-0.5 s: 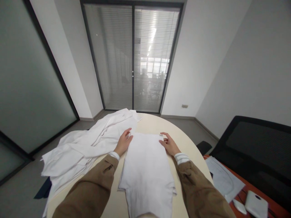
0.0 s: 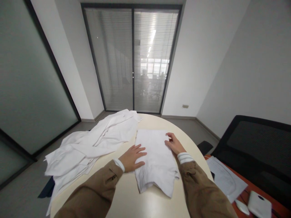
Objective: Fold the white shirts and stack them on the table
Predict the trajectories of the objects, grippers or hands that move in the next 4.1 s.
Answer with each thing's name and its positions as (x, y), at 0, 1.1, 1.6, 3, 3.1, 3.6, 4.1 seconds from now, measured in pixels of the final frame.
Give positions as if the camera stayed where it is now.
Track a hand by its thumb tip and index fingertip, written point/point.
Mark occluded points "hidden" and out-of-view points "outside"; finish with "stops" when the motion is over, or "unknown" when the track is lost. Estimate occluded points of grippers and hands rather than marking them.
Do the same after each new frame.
white shirt: (155, 159) (152, 147) (152, 147) (152, 143) stops
left hand: (144, 164)/(148, 154) (137, 148)/(136, 143) (137, 148)/(136, 142) (138, 143)/(137, 136) (138, 142)/(137, 135) (134, 146)/(138, 140) (133, 150)/(137, 148)
right hand: (165, 142)/(166, 134) (163, 141)/(165, 140) (163, 152)/(161, 144) (166, 145)/(166, 140) (167, 144)/(167, 139) (165, 151)/(166, 148) (165, 158)/(165, 157)

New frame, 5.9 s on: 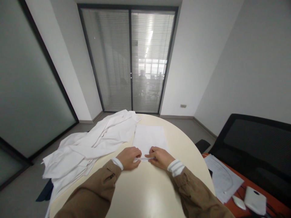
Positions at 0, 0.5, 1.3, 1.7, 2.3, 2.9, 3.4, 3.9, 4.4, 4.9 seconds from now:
white shirt: (151, 143) (149, 147) (147, 154) (147, 159) (147, 159) (150, 159) (149, 154) (151, 154) (149, 153) (149, 151)
left hand: (139, 158)/(140, 158) (142, 164)/(148, 154) (149, 174)/(151, 159) (142, 145)/(142, 137) (140, 144)/(136, 137) (137, 140)/(129, 131) (135, 137)/(133, 132) (137, 147)/(132, 134) (136, 149)/(137, 139) (137, 146)/(137, 141)
right hand: (150, 161)/(144, 157) (150, 162)/(148, 161) (146, 142)/(148, 134) (145, 144)/(149, 136) (152, 139)/(157, 135) (159, 139)/(160, 132) (159, 143)/(158, 137) (160, 141)/(160, 139) (160, 145)/(158, 139) (159, 145)/(157, 142)

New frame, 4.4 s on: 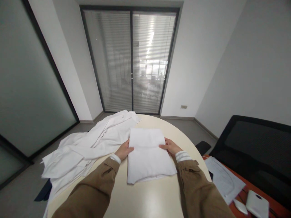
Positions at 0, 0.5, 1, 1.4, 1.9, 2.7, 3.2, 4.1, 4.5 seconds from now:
left hand: (135, 150)/(137, 139) (136, 147)/(136, 142) (133, 142)/(133, 141) (132, 140)/(133, 138) (132, 141)/(134, 138) (132, 144)/(127, 151) (134, 151)/(129, 152) (134, 153)/(139, 143) (135, 157)/(140, 146)
right hand: (160, 147)/(157, 141) (159, 147)/(157, 144) (161, 144)/(161, 143) (159, 145)/(158, 139) (159, 145)/(156, 139) (163, 145)/(164, 144) (163, 147)/(164, 149) (167, 141)/(164, 141) (144, 149)/(145, 140)

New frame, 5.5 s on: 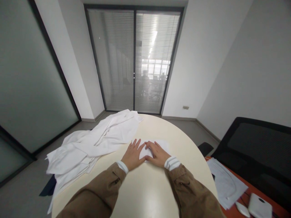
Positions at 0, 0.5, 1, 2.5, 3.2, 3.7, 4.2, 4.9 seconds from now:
white shirt: (151, 150) (157, 141) (167, 134) (181, 132) stops
white long-sleeved shirt: (100, 139) (100, 139) (100, 139) (102, 139) (114, 144) (126, 147) (128, 143) (132, 146)
left hand: (146, 156)/(145, 143) (143, 154)/(143, 144) (143, 155)/(143, 147) (111, 137)/(106, 130) (139, 151)/(146, 147) (131, 143)/(134, 137) unknown
right hand: (146, 157)/(144, 148) (153, 150)/(151, 140) (161, 138)/(160, 132) (162, 141)/(160, 139) (154, 139)/(152, 139) (150, 141)/(149, 134) (160, 142)/(156, 135) (154, 145)/(147, 133)

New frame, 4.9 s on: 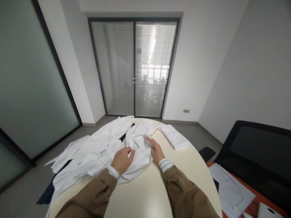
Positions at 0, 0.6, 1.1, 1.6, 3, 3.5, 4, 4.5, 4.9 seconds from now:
white long-sleeved shirt: (131, 151) (134, 158) (128, 154) (130, 159) (137, 144) (137, 146) (140, 141) (144, 141) (143, 141)
left hand: (134, 151)/(133, 154) (129, 153)/(134, 149) (88, 135)/(87, 131) (110, 139)/(108, 133) (118, 130)/(118, 123) (134, 147)/(134, 146) (126, 148)/(127, 150) (125, 147)/(126, 148) (129, 146)/(130, 148)
right hand: (153, 150)/(146, 138) (148, 146)/(148, 138) (158, 148)/(156, 141) unknown

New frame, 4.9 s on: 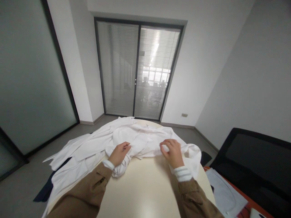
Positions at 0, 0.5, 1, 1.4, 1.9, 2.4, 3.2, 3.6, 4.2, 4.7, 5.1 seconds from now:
white long-sleeved shirt: (145, 143) (144, 142) (143, 145) (146, 152) (148, 154) (149, 156) (149, 157) (149, 158) (151, 159) (151, 159) (151, 156)
left hand: (131, 146)/(132, 149) (130, 150)/(128, 149) (121, 143)/(120, 149) (118, 140)/(117, 142) (132, 159)/(134, 148) (128, 160)/(123, 163) (118, 147)/(116, 139) (109, 143)/(109, 143) (115, 137)/(114, 127) (122, 150)/(123, 150) (127, 149)/(125, 142)
right hand: (163, 147)/(162, 146) (146, 156)/(144, 156) (165, 146)/(164, 145) (171, 145)/(170, 144) (169, 153)/(166, 142) (183, 151)/(183, 143) (135, 190)/(132, 171) (133, 189)/(132, 181) (136, 202)/(132, 193) (141, 189)/(140, 187) (156, 164)/(157, 167)

